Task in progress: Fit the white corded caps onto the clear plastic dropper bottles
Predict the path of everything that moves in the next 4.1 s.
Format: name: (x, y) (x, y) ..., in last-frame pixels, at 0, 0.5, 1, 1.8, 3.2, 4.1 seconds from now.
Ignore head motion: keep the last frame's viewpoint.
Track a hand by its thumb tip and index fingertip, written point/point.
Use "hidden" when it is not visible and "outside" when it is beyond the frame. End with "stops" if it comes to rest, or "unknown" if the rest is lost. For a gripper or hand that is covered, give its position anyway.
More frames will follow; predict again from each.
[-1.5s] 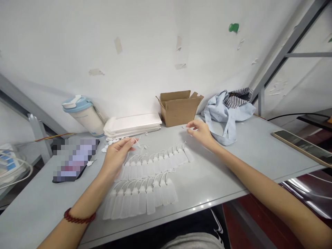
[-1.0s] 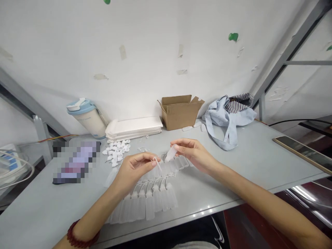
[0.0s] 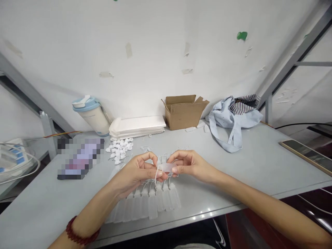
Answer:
clear plastic dropper bottle: (168, 167) (168, 167) (168, 165) (169, 170) (181, 200) (181, 199)
white corded cap: (158, 168) (161, 163) (162, 161) (164, 166) hidden hidden
left hand: (164, 172)/(155, 166) (164, 165)/(157, 164) (164, 164)/(161, 161) (166, 168)/(165, 168) (182, 229)/(187, 188) (189, 214)/(184, 190)
right hand: (172, 171)/(168, 165) (170, 178)/(167, 167) (171, 174)/(166, 167) (169, 176)/(165, 165) (187, 143)/(185, 145) (186, 149)/(182, 150)

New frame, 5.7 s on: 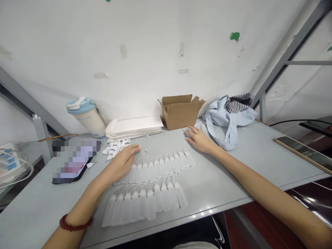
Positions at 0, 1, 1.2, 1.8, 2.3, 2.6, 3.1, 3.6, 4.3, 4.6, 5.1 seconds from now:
clear plastic dropper bottle: (187, 129) (187, 131) (189, 133) (163, 149) (160, 157) (163, 159) (169, 158) (167, 159) (167, 166) (168, 166) (171, 159)
white corded cap: hidden (138, 147) (137, 147) (153, 150) (160, 153) (162, 155) (166, 157) (164, 157) (162, 164) (163, 164) (166, 157)
left hand: (134, 153)/(141, 150) (139, 151)/(140, 155) (137, 150)/(140, 151) (150, 157)/(154, 153) (157, 164)/(163, 158) (157, 167)/(164, 158) (157, 173)/(167, 165) (154, 167)/(160, 168) (160, 167)/(163, 173) (160, 167)/(162, 177) (169, 175)/(167, 157)
right hand: (187, 138)/(184, 132) (193, 135)/(187, 132) (192, 136)/(188, 134) (175, 153)/(181, 151) (170, 163)/(177, 159) (168, 165)/(167, 156) (170, 165)/(164, 154) (170, 163)/(167, 157) (169, 175)/(162, 163) (169, 176)/(161, 164) (169, 164)/(169, 158)

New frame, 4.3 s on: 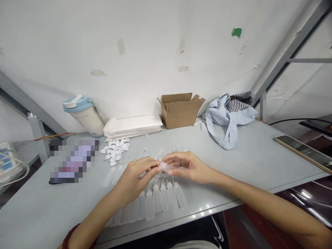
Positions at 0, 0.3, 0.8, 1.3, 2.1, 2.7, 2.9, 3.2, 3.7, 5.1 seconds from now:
clear plastic dropper bottle: (167, 167) (167, 168) (169, 161) (181, 165) (191, 198) (178, 188) (177, 189) (184, 197) (188, 194) (188, 195)
white corded cap: (162, 164) (162, 164) (166, 156) (175, 154) (171, 166) (169, 174) (169, 175) hidden hidden (183, 183)
left hand: (159, 167)/(162, 173) (160, 167)/(161, 177) (169, 175)/(167, 157) (178, 169)/(178, 157) (188, 205)/(186, 186) (173, 188)/(167, 172) (175, 192)/(170, 177) (182, 203)/(179, 186) (186, 200)/(185, 186) (145, 143)/(145, 145)
right hand: (169, 176)/(161, 163) (169, 176)/(160, 164) (168, 164)/(168, 158) (180, 149)/(178, 156) (198, 125)/(194, 139) (190, 183)/(200, 183) (200, 190)/(215, 183) (203, 170)/(218, 169) (195, 156)/(205, 160) (198, 130)/(190, 129)

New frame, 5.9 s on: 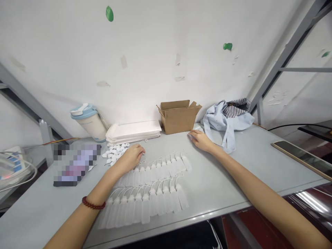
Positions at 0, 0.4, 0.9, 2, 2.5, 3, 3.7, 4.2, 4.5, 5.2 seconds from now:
clear plastic dropper bottle: (191, 133) (193, 134) (195, 136) (165, 167) (167, 172) (168, 172) (169, 168) (169, 172) (168, 176) (170, 173)
white corded cap: (144, 153) (141, 148) (137, 143) (158, 167) (159, 174) (162, 173) (161, 164) (163, 169) (163, 173) (166, 162)
left hand: (140, 152)/(145, 154) (138, 148)/(143, 149) (136, 145)/(138, 145) (159, 165)/(159, 174) (161, 168)/(155, 182) (162, 169)/(157, 183) (160, 167)/(162, 164) (163, 172)/(165, 170) (163, 175)/(162, 178) (158, 168)/(160, 169)
right hand: (192, 138)/(188, 135) (194, 136)/(189, 134) (197, 138)/(193, 135) (172, 169)/(164, 170) (171, 174)/(163, 172) (169, 176)/(160, 171) (168, 174)/(162, 163) (165, 178)/(164, 171) (164, 183)/(165, 171) (166, 177)/(166, 162)

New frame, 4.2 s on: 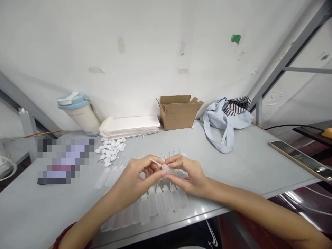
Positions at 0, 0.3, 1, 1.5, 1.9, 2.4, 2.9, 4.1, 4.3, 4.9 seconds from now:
clear plastic dropper bottle: (169, 169) (168, 174) (170, 170) (171, 172) (173, 175) (188, 199) (185, 197) (191, 195) stops
white corded cap: (164, 167) (164, 172) (167, 160) (169, 159) (174, 161) hidden hidden hidden hidden hidden
white corded cap: hidden hidden hidden hidden hidden hidden hidden (142, 135) (143, 135) (130, 135)
left hand: (165, 171)/(166, 168) (165, 175)/(163, 178) (159, 167)/(161, 167) (167, 176)/(170, 161) (172, 176)/(176, 163) (190, 203)/(190, 187) (190, 200)/(185, 189) (142, 137)/(143, 134) (144, 139)/(144, 137) (132, 135)/(131, 137)
right hand: (166, 177)/(166, 170) (165, 183)/(167, 170) (167, 176)/(167, 160) (166, 170)/(173, 161) (176, 160)/(179, 161) (197, 125)/(197, 133) (193, 128)/(194, 133) (191, 133)/(193, 126) (195, 131)/(191, 126) (195, 129)/(194, 127)

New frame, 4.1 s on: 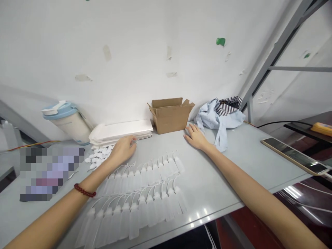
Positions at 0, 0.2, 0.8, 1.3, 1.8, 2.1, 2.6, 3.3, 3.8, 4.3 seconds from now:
clear plastic dropper bottle: (190, 125) (190, 124) (189, 128) (179, 137) (151, 167) (149, 170) (152, 167) (152, 168) (155, 171) (155, 166)
white corded cap: (135, 140) (136, 141) (120, 142) (120, 145) (141, 164) (146, 165) (149, 162) (150, 164) (151, 167) (150, 163)
left hand: (134, 143)/(136, 139) (137, 144)/(137, 142) (122, 142)/(122, 144) (119, 146)/(118, 146) (141, 161)/(142, 165) (144, 165)/(147, 167) (146, 166)/(152, 166) (150, 167)/(150, 166) (152, 168)/(154, 170) (143, 166)/(147, 168)
right hand: (185, 135)/(186, 128) (188, 133)/(185, 128) (189, 131)/(188, 129) (179, 135)/(175, 131) (157, 172)/(149, 166) (155, 175)/(146, 167) (155, 170)/(148, 160) (156, 173)/(149, 163) (153, 178)/(152, 166) (159, 168)/(151, 161)

